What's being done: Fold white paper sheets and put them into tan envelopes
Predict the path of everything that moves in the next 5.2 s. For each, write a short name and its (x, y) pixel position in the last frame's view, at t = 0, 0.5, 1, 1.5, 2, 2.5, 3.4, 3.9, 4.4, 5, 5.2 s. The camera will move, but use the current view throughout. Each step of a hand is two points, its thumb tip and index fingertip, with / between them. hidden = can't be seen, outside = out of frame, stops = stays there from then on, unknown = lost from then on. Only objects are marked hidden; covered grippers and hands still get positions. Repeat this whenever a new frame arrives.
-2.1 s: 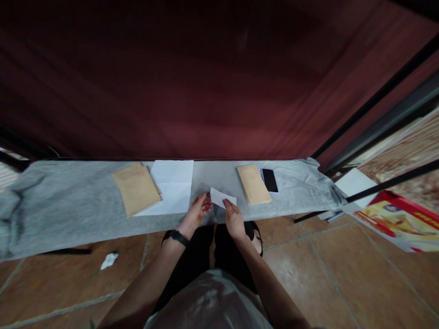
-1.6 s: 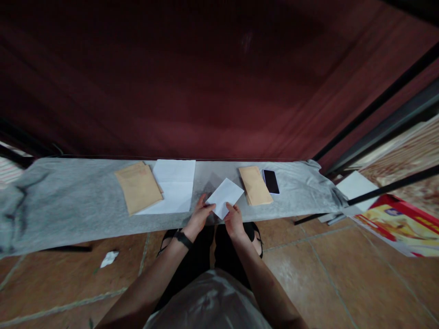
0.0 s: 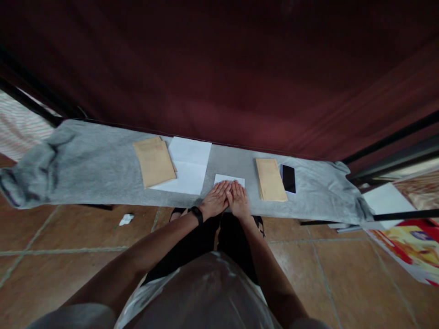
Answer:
left hand: (228, 201)/(232, 187) (225, 206)/(224, 188) (229, 195)/(232, 183) (227, 190)/(231, 180) (223, 189)/(222, 177) (222, 191)/(219, 178) (226, 208)/(229, 194) (224, 211)/(225, 194) (221, 211)/(218, 193) (231, 200)/(231, 186) (232, 197)/(232, 183)
right hand: (228, 194)/(231, 183) (235, 196)/(241, 185) (236, 196)/(241, 186) (229, 188)/(231, 179) (233, 190)/(238, 180) (238, 193)/(243, 182) (234, 196)/(238, 185) (232, 207)/(236, 193) (235, 207)/(240, 194) stops

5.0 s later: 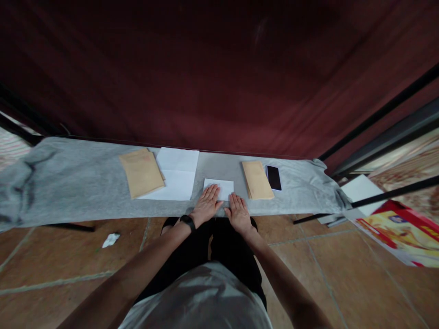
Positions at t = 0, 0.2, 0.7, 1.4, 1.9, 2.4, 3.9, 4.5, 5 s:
left hand: (221, 202)/(220, 189) (222, 199)/(221, 186) (221, 199)/(220, 187) (211, 195)/(208, 182) (207, 190)/(205, 181) (210, 189)/(207, 187) (209, 194)/(205, 178) (213, 198)/(220, 190) (223, 209)/(224, 194)
right hand: (226, 209)/(230, 196) (226, 208)/(230, 196) (222, 194)/(223, 185) (223, 193)/(226, 184) (223, 193)/(227, 183) (223, 194)/(227, 184) (234, 194)/(237, 186) (233, 195)/(234, 188) (219, 200)/(220, 190)

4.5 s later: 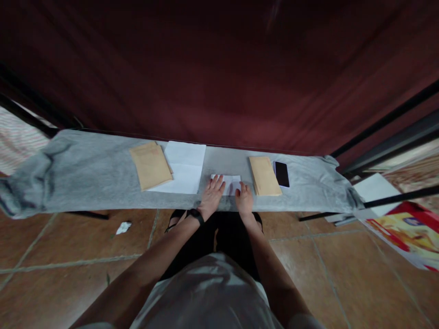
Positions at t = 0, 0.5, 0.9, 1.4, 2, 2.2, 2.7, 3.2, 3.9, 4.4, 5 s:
left hand: (219, 193)/(226, 185) (228, 203)/(231, 189) (228, 204)/(227, 189) (220, 199)/(217, 186) (225, 191)/(226, 179) (223, 190)/(223, 178) (222, 190)/(225, 178) (226, 191)/(225, 177) (227, 191)/(224, 178) (237, 196)/(240, 187) (239, 186)/(240, 177)
right hand: (239, 191)/(240, 183) (226, 195)/(227, 185) (228, 198)/(233, 187) (232, 199)/(237, 187) (234, 198)/(237, 188) (232, 193)/(235, 185) (224, 187)/(226, 178) (233, 189)/(237, 179) (237, 195)/(238, 185) (240, 201)/(238, 191) (239, 201)/(238, 191)

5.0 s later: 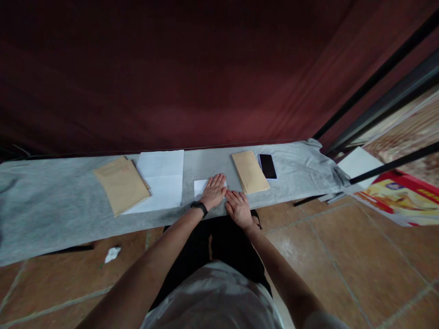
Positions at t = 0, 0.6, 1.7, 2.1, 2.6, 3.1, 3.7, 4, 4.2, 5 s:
left hand: (225, 188)/(225, 178) (223, 206)/(225, 193) (212, 217)/(210, 200) (205, 215)/(200, 199) (219, 201)/(219, 190) (208, 198)/(206, 186) (207, 195)/(199, 184) stops
right hand: (227, 205)/(224, 194) (227, 204)/(224, 195) (219, 210)/(217, 198) (224, 209)/(223, 197) (224, 209)/(223, 198) (211, 195)/(210, 186) (215, 193)/(220, 181) stops

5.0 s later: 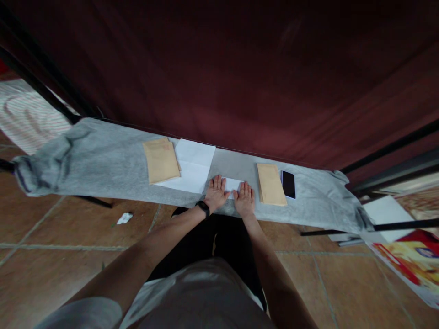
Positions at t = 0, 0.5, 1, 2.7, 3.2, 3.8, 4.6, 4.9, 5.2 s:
folded white paper sheet: (230, 188) (231, 188) (231, 188) (232, 187) (238, 177) (234, 189) stops
left hand: (229, 193)/(224, 180) (229, 193)/(227, 180) (232, 194)/(234, 184) (224, 192)/(224, 185) (227, 187)/(223, 181) (221, 190)/(217, 174) (234, 206)/(237, 193) stops
right hand: (235, 192)/(243, 183) (235, 192)/(243, 183) (236, 192)/(243, 183) (232, 201)/(238, 190) (240, 188)/(236, 190) (244, 193)/(247, 195) (245, 200)/(248, 197) (239, 195)/(239, 188) (234, 197)/(232, 189)

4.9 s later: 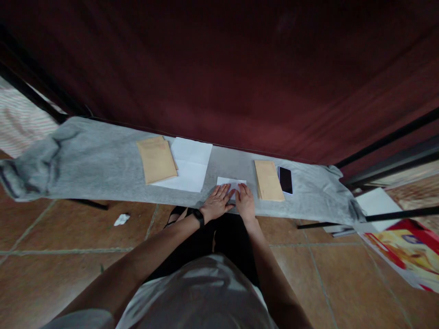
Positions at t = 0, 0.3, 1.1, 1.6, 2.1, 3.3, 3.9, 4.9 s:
left hand: (233, 207)/(234, 192) (230, 206)/(232, 191) (228, 191)/(229, 180) (222, 194)/(221, 183) (222, 199)/(226, 187) (216, 199)/(225, 193) (225, 196)/(228, 187) (232, 194)/(229, 181)

